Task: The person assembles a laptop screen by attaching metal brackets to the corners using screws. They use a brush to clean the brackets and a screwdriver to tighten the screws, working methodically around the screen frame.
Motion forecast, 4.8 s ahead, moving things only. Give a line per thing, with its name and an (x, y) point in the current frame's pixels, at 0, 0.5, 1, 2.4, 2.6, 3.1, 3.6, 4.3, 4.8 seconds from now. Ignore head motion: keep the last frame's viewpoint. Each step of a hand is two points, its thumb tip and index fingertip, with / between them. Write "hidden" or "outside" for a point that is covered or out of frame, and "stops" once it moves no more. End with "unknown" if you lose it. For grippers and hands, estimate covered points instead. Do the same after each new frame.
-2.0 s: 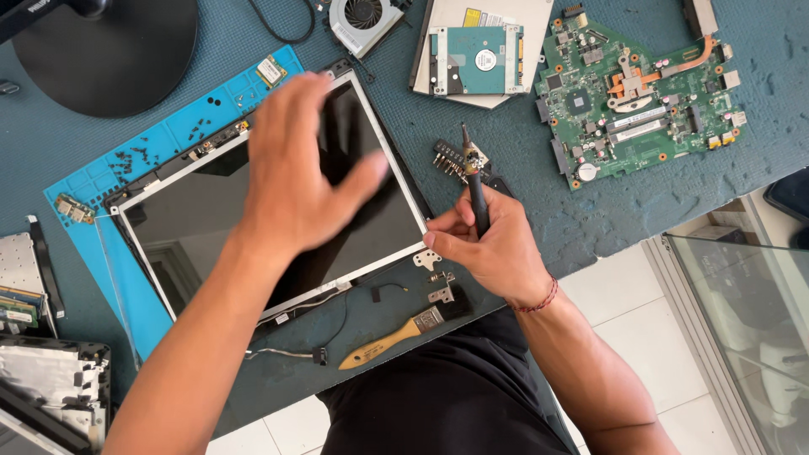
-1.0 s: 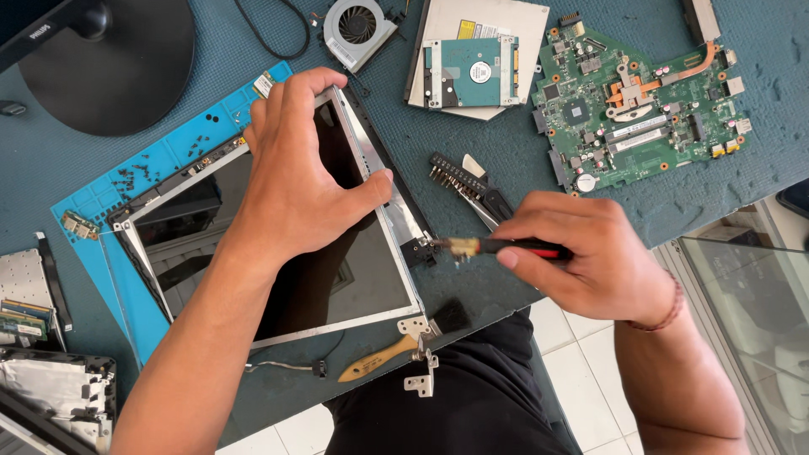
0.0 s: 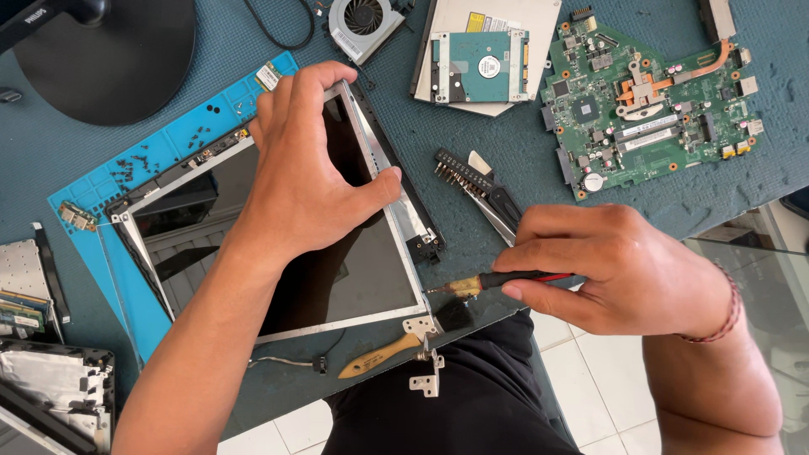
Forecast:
laptop LCD panel with silver frame and hinge: (274, 222) (266, 229) stops
black and red screwdriver: (501, 281) (504, 274) (512, 275) (507, 258) (508, 262) (504, 249) (508, 266) (502, 261) (501, 265)
left hand: (390, 177)/(354, 84) (400, 181)/(358, 87) (399, 178)/(355, 88) (402, 173)/(357, 94) (401, 171)/(358, 94) (398, 169)/(355, 92) (394, 168)/(353, 92) (397, 170)/(357, 95) (401, 171)/(363, 98)
right hand: (511, 287)/(502, 274) (495, 274)/(507, 251) (529, 278)/(541, 260) (521, 241)/(540, 258) (526, 271)/(533, 246) (516, 246)/(529, 234) (523, 251)/(544, 274) (516, 241)/(527, 262) (516, 241)/(547, 288)

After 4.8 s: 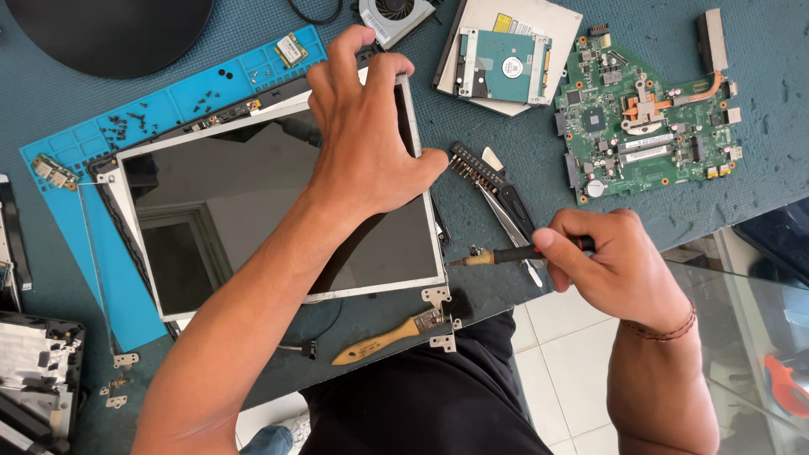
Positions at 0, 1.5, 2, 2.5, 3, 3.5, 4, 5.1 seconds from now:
laptop LCD panel with silver frame and hinge: (283, 198) (298, 198) (333, 199) (344, 199) (315, 206) (312, 214) (312, 215) (286, 210)
black and red screwdriver: (521, 254) (527, 262) (525, 228) (542, 286) (471, 278) (497, 343) (499, 322) (501, 251)
left hand: (431, 154)/(406, 76) (434, 164)/(419, 79) (437, 169)/(435, 81) (430, 164)/(435, 74) (432, 168)/(426, 83) (430, 175)/(426, 84) (439, 177)/(431, 87) (397, 142)/(410, 72)
right hand: (539, 231)/(563, 279) (535, 265)/(538, 256) (551, 230)/(532, 222) (559, 290)/(546, 278) (457, 315)/(450, 294) (432, 338)/(449, 346) (435, 330)/(442, 335) (438, 287)/(455, 289)

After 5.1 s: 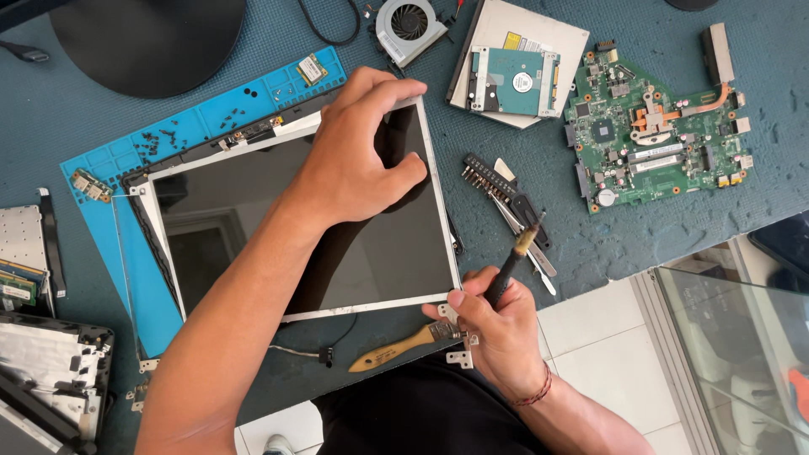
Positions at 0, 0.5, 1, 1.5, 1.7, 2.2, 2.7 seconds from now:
laptop LCD panel with silver frame and hinge: (306, 221) (286, 221) (276, 218) (267, 224) (265, 230) (260, 234) (287, 219)
black and red screwdriver: (512, 260) (500, 256) (506, 245) (505, 243) (506, 245) (520, 275) (499, 244)
left hand: (412, 156)/(424, 91) (417, 133)/(404, 84) (408, 123)/(406, 76) (408, 133)/(401, 83) (406, 146)/(400, 96) (389, 143)/(383, 95) (411, 116)/(410, 86)
right hand: (451, 295)/(467, 298) (456, 279)/(460, 278) (461, 271)/(462, 271) (457, 272)/(459, 260) (458, 272)/(460, 260) (456, 301)/(462, 294) (463, 268)/(466, 267)

